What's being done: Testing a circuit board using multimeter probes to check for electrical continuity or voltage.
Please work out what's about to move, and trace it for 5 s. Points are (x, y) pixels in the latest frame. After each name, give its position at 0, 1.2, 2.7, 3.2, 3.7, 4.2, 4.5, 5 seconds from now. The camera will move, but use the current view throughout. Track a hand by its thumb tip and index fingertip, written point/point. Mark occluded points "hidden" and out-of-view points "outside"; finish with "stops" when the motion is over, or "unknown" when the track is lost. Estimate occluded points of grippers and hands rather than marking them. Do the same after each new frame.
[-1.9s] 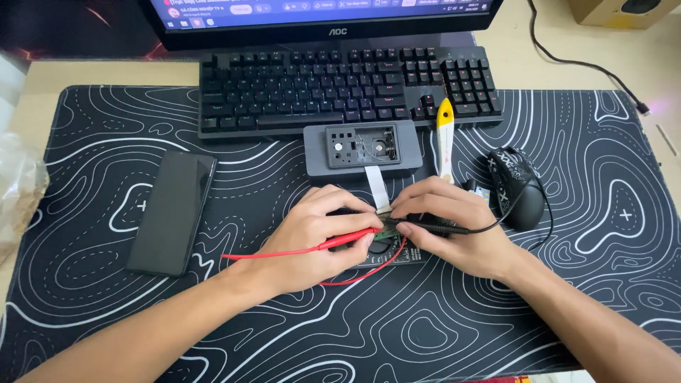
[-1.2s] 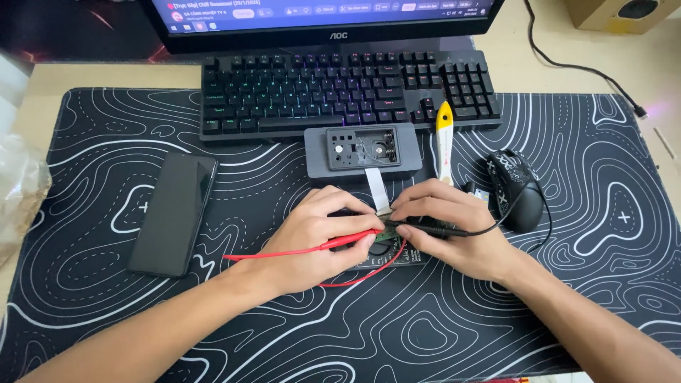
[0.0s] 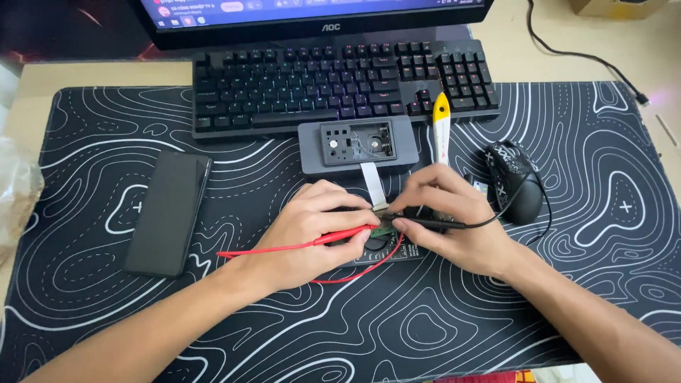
right hand: (396, 221)/(393, 206) (404, 215)/(393, 209) (404, 217)/(393, 213) (405, 215)/(395, 210) (405, 211)/(394, 209) (407, 212)/(397, 210) (407, 215)/(395, 211) (406, 224)/(396, 213)

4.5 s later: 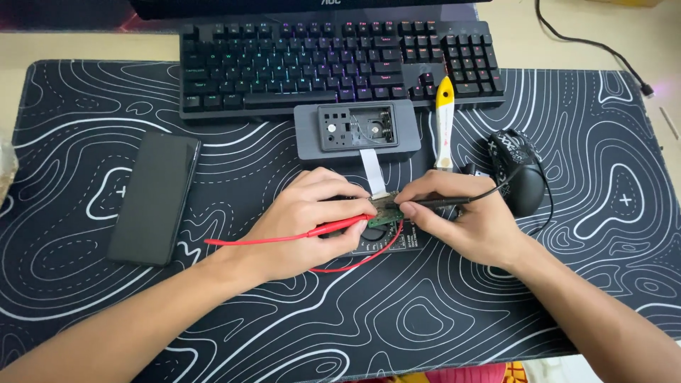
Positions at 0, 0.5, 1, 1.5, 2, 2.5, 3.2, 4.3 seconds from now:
right hand: (406, 204)/(394, 200) (406, 214)/(395, 202) stops

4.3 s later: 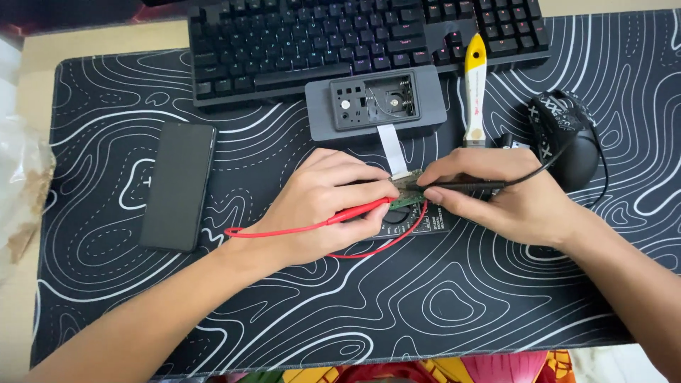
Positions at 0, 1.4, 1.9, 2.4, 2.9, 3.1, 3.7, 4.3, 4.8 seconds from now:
right hand: (430, 198)/(419, 182) (432, 190)/(422, 180) (429, 192)/(420, 181) (433, 189)/(423, 179) (431, 191)/(421, 179) (431, 189)/(422, 179) (429, 191)/(422, 182) (429, 188)/(427, 180) (436, 185)/(433, 180)

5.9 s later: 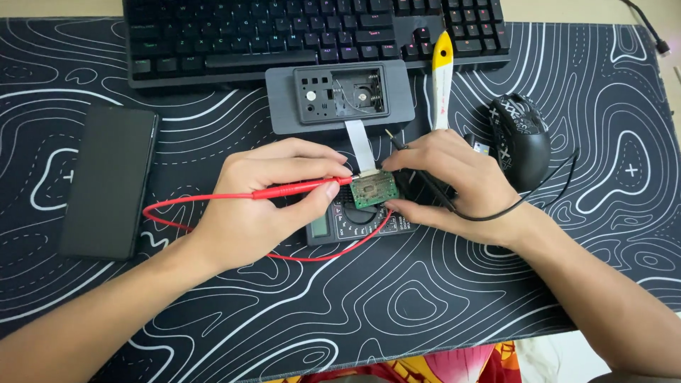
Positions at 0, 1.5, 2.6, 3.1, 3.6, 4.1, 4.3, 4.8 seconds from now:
red multimeter probe: (300, 187) (311, 198) (323, 199) stops
black multimeter probe: (426, 178) (417, 171) (436, 179) (439, 170) stops
small green circuit board: (373, 189) (369, 174) stops
left hand: (332, 186)/(348, 175) (341, 192)/(352, 182) (350, 192)/(362, 185) stops
right hand: (389, 208)/(388, 167) (384, 190)/(380, 157) (406, 184)/(398, 162) (406, 176)/(395, 164) stops

